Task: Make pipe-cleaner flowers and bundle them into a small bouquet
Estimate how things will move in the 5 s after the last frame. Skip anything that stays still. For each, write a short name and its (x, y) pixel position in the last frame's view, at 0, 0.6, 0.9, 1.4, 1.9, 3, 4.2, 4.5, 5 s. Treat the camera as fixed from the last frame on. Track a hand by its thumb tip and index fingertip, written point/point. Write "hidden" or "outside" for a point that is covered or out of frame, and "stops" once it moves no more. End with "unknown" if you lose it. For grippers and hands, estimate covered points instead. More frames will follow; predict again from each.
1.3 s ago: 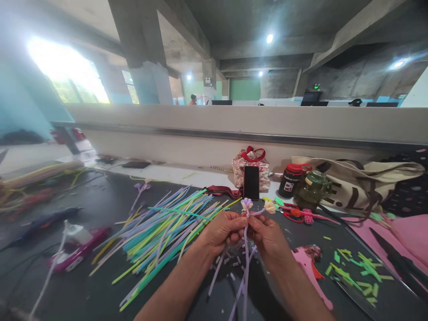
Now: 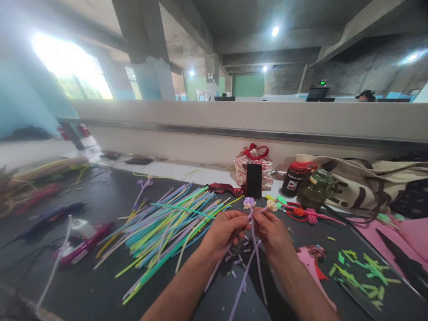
purple and cream pipe-cleaner flower bunch: (252, 219) (248, 218) (258, 226) (268, 255) (252, 227) (247, 227) (245, 225) (244, 228) (244, 228)
left hand: (251, 218)/(249, 224) (246, 217)/(241, 226) (251, 234)/(251, 246) (260, 254)/(263, 267) (249, 222)/(246, 229) (242, 224)/(240, 232) (243, 219)/(239, 228) (243, 221)/(239, 231) (241, 224)/(244, 230)
right hand: (253, 212)/(252, 212) (263, 233)/(259, 240) (267, 222)/(266, 230) (258, 237)/(258, 239) (257, 241)/(255, 253) (249, 240)/(249, 252) (243, 222)/(243, 218) (243, 222)/(241, 221) (240, 220)/(239, 221)

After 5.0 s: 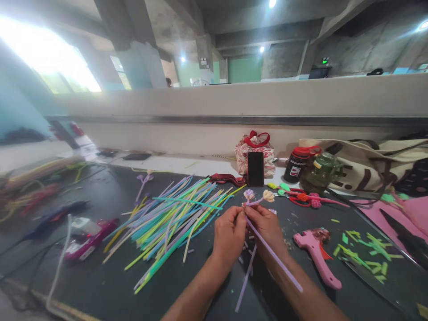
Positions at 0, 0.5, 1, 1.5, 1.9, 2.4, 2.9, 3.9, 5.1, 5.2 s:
purple and cream pipe-cleaner flower bunch: (248, 217) (254, 214) (247, 228) (251, 228) (255, 237) (251, 230) (253, 231) (256, 220) (256, 224) (255, 225)
left hand: (245, 213)/(249, 218) (240, 208)/(241, 213) (247, 221)/(243, 217) (250, 220)/(248, 219) (254, 234)/(252, 232) (255, 230)/(251, 232) (258, 227)/(252, 232) (256, 222)/(254, 217) (257, 225)/(257, 228) (257, 225)/(257, 230)
right hand: (244, 208)/(243, 210) (250, 209)/(248, 209) (247, 228)/(244, 231) (253, 227)/(253, 232) (259, 235)/(262, 243) (258, 231)/(253, 237) (261, 232)/(257, 239) (255, 221)/(252, 220) (256, 216)/(253, 217) (255, 216)/(253, 217)

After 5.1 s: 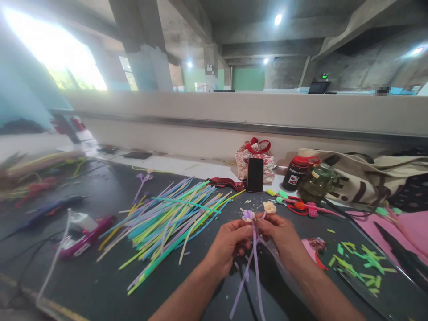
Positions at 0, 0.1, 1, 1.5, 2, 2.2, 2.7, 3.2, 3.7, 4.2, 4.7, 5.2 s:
purple and cream pipe-cleaner flower bunch: (255, 229) (254, 230) (252, 236) (255, 235) (250, 236) (249, 234) (249, 234) (247, 231) (241, 225) (252, 251) (254, 242) (245, 233)
left hand: (255, 230)/(255, 233) (255, 230)/(255, 236) (253, 227)/(249, 228) (252, 231)/(254, 227) (254, 239)/(252, 241) (252, 236)/(250, 239) (250, 238)/(250, 238) (246, 236)/(245, 239) (237, 224)/(234, 225) (249, 255)/(251, 253) (253, 250)/(252, 250) (240, 232)/(239, 232)
right hand: (255, 221)/(252, 222) (254, 221)/(251, 222) (254, 234)/(252, 236) (258, 238)/(260, 244) (260, 237)/(258, 243) (259, 234)/(257, 240) (260, 233)/(256, 239) (254, 230)/(255, 236) (247, 239)/(245, 247) (258, 235)/(257, 241) (260, 245)/(261, 253) (255, 247)/(257, 256)

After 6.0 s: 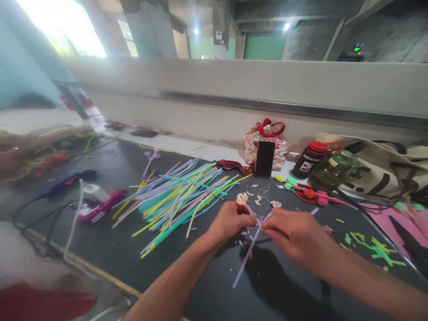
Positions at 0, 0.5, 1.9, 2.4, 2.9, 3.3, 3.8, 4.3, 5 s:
purple and cream pipe-cleaner flower bunch: (257, 221) (258, 238) (260, 222) (260, 220) (257, 223) (251, 198) (246, 198) (245, 204) (226, 202)
left hand: (255, 223)/(255, 224) (256, 239)/(256, 236) (252, 221)/(252, 222) (253, 218)/(252, 219) (259, 225)/(256, 227) (239, 199)/(243, 194) (247, 201)/(247, 202) (250, 202)/(250, 200) (233, 192)/(232, 195)
right hand: (268, 231)/(264, 239) (264, 237)/(264, 244) (271, 231)/(268, 237) (269, 242)/(263, 239) (264, 227)/(262, 229) (252, 206)/(260, 218) (241, 204)/(241, 214) (252, 203)/(249, 199) (273, 197)/(269, 204)

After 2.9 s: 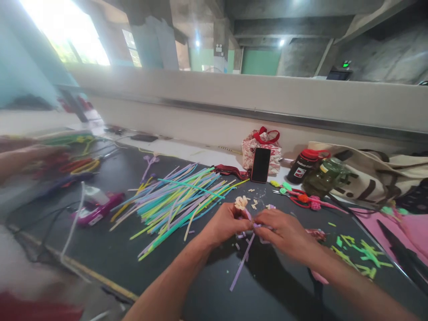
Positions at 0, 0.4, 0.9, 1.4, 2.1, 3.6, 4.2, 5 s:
purple and cream pipe-cleaner flower bunch: (253, 224) (247, 200) (242, 200) (241, 206) (224, 202) (253, 202) (254, 200) (255, 196)
single purple pipe-cleaner flower: (250, 243) (250, 243) (250, 243) (250, 243) (250, 235) (255, 211) (261, 205) (263, 202)
left hand: (254, 226)/(251, 227) (236, 200)/(239, 196) (243, 202)/(244, 203) (246, 204)/(246, 202) (231, 193)/(229, 196) (252, 198)/(251, 200) (256, 199)/(257, 200) (257, 196)/(257, 196)
right hand: (259, 227)/(257, 230) (248, 207)/(255, 219) (238, 206)/(238, 215) (248, 205)/(245, 202) (267, 200)/(265, 207) (260, 204)/(261, 201) (259, 199)/(259, 197) (258, 200)/(258, 197)

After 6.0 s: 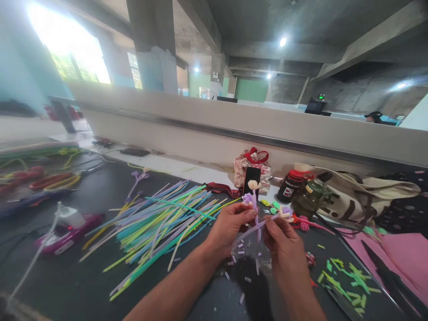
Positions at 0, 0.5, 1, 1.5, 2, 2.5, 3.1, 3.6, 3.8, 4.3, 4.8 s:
purple and cream pipe-cleaner flower bunch: (257, 219) (258, 224) (258, 225) (250, 247) (247, 249) (247, 226) (238, 240) (240, 275) (242, 253) (230, 221) (234, 255)
single purple pipe-cleaner flower: (262, 224) (275, 252) (271, 261) (285, 273) (279, 269) (274, 266) (276, 268) (284, 261) (278, 276) (268, 281) (292, 259)
left hand: (258, 211)/(256, 215) (261, 216)/(256, 216) (257, 228)/(256, 221) (229, 204)/(241, 209) (248, 255)/(247, 257) (247, 230)/(244, 230) (235, 238)/(237, 239) (233, 274)/(235, 281) (233, 250)/(230, 259) (231, 223)/(229, 227) (237, 254)/(235, 254)
right hand: (267, 221)/(268, 220) (266, 223)/(263, 223) (264, 229)/(263, 235) (264, 244)/(268, 255) (259, 244)/(264, 254) (261, 235)/(260, 244) (261, 251)/(263, 263) (261, 244)/(260, 254) (253, 249)/(260, 265) (250, 259)/(252, 280) (266, 234)/(260, 239)

